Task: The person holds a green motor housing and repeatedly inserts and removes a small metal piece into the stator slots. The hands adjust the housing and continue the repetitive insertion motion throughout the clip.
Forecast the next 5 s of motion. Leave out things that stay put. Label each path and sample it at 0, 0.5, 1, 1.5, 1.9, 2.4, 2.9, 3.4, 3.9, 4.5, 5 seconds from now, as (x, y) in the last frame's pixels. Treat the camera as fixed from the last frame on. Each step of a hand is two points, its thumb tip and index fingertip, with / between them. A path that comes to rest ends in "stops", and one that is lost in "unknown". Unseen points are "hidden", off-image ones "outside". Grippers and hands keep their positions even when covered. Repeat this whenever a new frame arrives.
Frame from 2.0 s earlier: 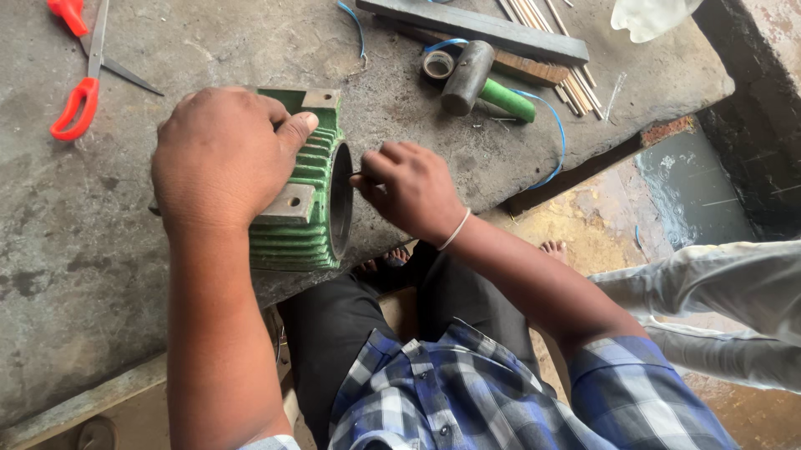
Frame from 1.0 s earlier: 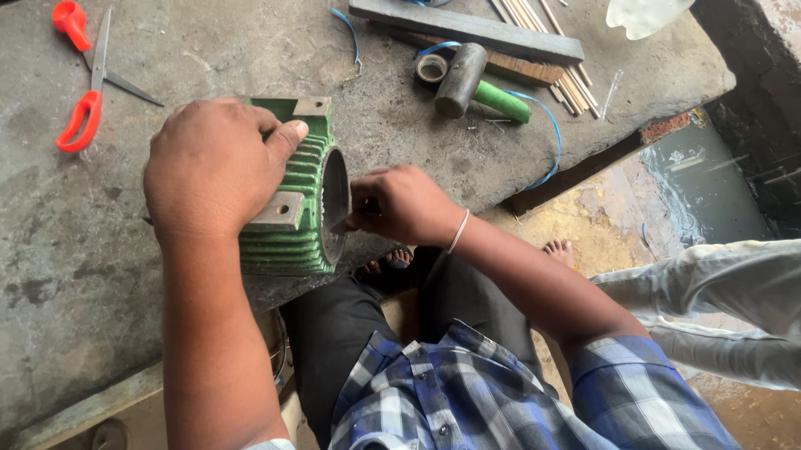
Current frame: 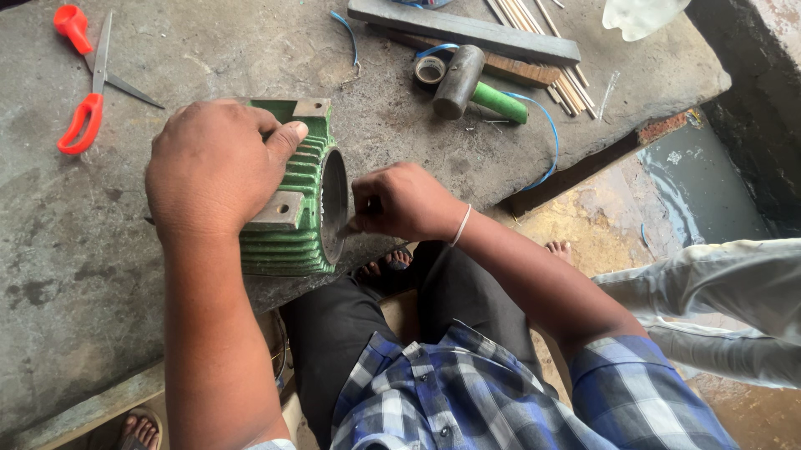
small flat metal blade: (344, 231) (344, 216) (350, 203) (352, 198) (351, 205) (357, 187) (354, 179) (357, 183) (352, 165) (355, 181) (350, 166)
right hand: (355, 229)/(367, 212) (355, 212)/(368, 199) (350, 211)/(351, 194) (357, 201)/(357, 186) (362, 204)/(367, 193) (364, 187)/(373, 177) (362, 179)/(370, 172) (363, 184)/(374, 175) (364, 180)/(365, 167) (362, 189)/(360, 175) (356, 174)/(363, 165)

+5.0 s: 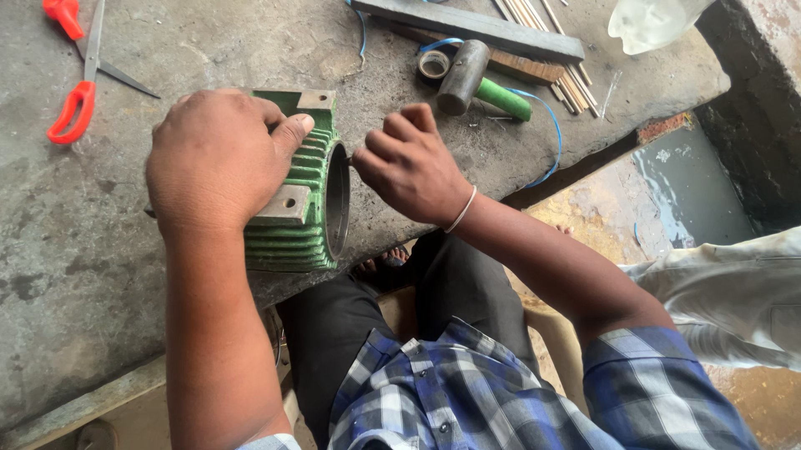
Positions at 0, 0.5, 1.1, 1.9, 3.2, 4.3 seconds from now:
green finned motor housing: (280, 183) (279, 182) (279, 182) (278, 185) (271, 202) (325, 165)
small flat metal blade: (350, 161) (349, 155) (349, 172) (354, 177) (334, 241) (450, 221)
left hand: (307, 121)/(278, 126) (305, 120)/(276, 125) (308, 118)/(278, 123) (306, 123)/(278, 129) (303, 161)/(275, 152) (395, 160)/(385, 100)
right hand: (356, 170)/(363, 160) (352, 166)/(364, 160) (352, 181)/(357, 169) (364, 185)/(370, 173) (350, 242)/(355, 230) (439, 242)/(442, 232)

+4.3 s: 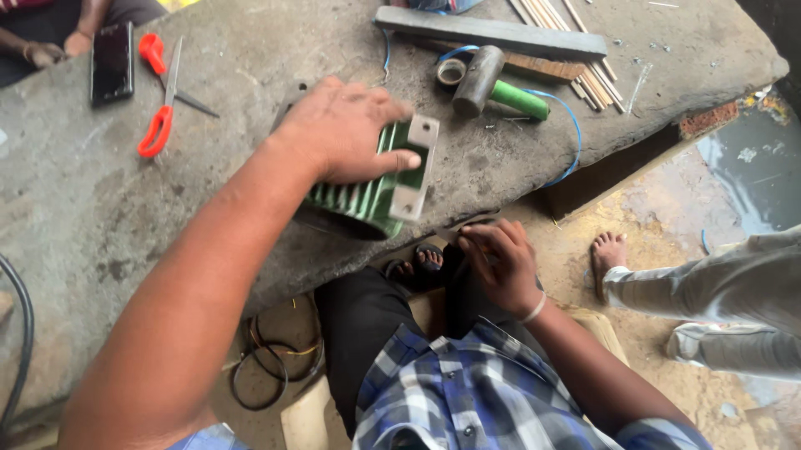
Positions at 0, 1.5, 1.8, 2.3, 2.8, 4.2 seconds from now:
green finned motor housing: (353, 169) (307, 171) (304, 186) (304, 195) (300, 195) (299, 199)
small flat metal blade: (476, 221) (390, 165) (375, 161) (369, 182) hidden hidden
left hand: (416, 162)/(409, 107) (311, 57)/(309, 90) (280, 86)/(287, 109) (278, 111)/(284, 137) (271, 113)/(283, 136) (264, 140)/(285, 140)
right hand: (464, 242)/(467, 232) (401, 167)/(398, 155) (377, 168)/(391, 154) (371, 189)/(373, 175) (360, 207)/(367, 195) (361, 205)/(371, 196)

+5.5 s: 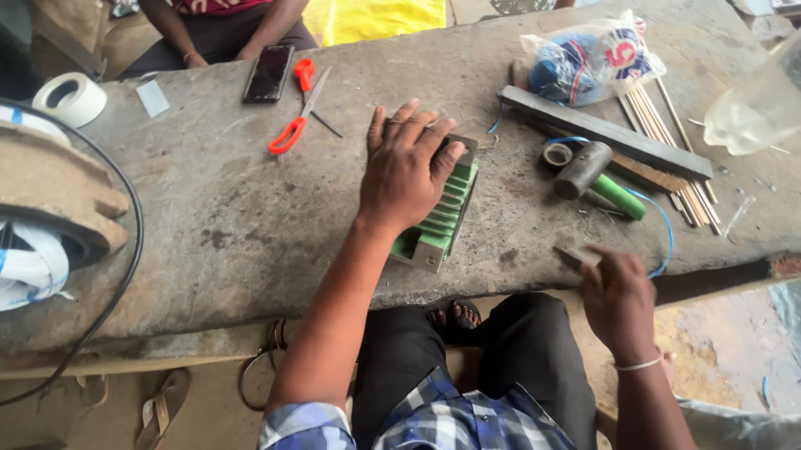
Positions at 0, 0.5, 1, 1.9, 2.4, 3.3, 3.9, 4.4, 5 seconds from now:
green finned motor housing: (423, 198) (423, 194) (416, 191) (416, 191) (416, 191) (385, 200) stops
small flat metal blade: (571, 257) (557, 238) (554, 231) (548, 234) (552, 232) (714, 278) (683, 276) (686, 292) (666, 285)
left hand: (462, 148)/(451, 124) (463, 178)/(461, 132) outside outside (490, 406)/(502, 383) (410, 147)/(389, 153) (399, 146)/(378, 158) stops
right hand: (583, 263)/(584, 247) (571, 236)/(580, 222) (572, 230)/(583, 218) (565, 235)/(575, 223) (567, 238)/(573, 220) (699, 277)/(706, 263) (683, 282)/(694, 265) (683, 290)/(688, 275) (672, 285)/(664, 275)

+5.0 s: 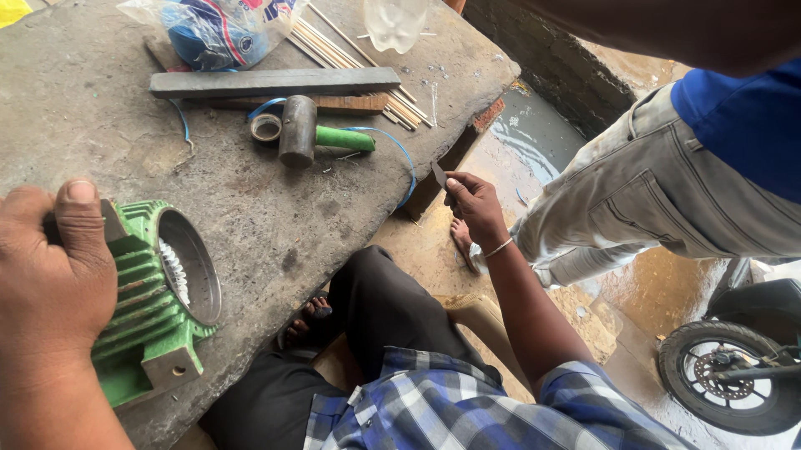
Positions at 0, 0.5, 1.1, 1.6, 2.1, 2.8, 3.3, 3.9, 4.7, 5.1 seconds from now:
green finned motor housing: (123, 297) (122, 296) (122, 298) (123, 298) (123, 297) (135, 293) (137, 298) (140, 305) stops
small flat metal blade: (439, 175) (456, 172) (453, 153) (445, 158) (450, 180) (294, 243) (236, 252) (234, 287) hidden hidden
left hand: (82, 213)/(74, 250) (84, 212)/(74, 248) (79, 214)/(73, 246) (83, 213)/(77, 243) (83, 211)/(78, 242) (112, 190)/(95, 225) (128, 187)/(108, 227) (138, 198)/(111, 233) (122, 211)/(97, 243) (119, 215)/(95, 249)
right hand: (442, 173)/(434, 168) (452, 166)/(447, 158) (455, 159)/(455, 145) (444, 170)/(444, 149) (447, 186)/(442, 171) (311, 240)/(304, 230) (248, 249)/(240, 244) (243, 285)/(238, 277) (231, 293)/(223, 277) (230, 296)/(214, 275)

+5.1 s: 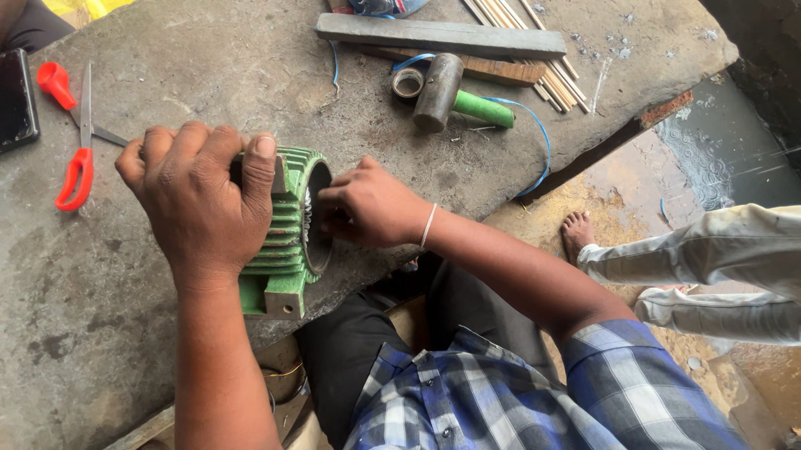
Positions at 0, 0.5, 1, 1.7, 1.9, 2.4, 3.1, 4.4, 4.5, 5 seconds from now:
small flat metal blade: hidden hidden hidden (331, 242) (336, 250) (345, 187) (330, 181) (342, 203) (340, 179) (333, 191)
left hand: (265, 144)/(242, 166) (265, 142)/(243, 164) (268, 140)/(247, 162) (271, 133)/(245, 164) (270, 131)/(245, 162) (275, 128)/(250, 155) (286, 123)/(255, 150) (286, 114)/(258, 139) (288, 113)/(259, 139) (289, 104)/(259, 131)
right hand: (331, 234)/(323, 212) (338, 235)/(343, 222) (333, 219)/(325, 197) (338, 233)/(342, 224) (348, 235)/(345, 228) (353, 183)/(360, 175) (337, 189)/(340, 178) (345, 188)/(352, 179) (346, 184)/(350, 172) (342, 186)/(335, 174)

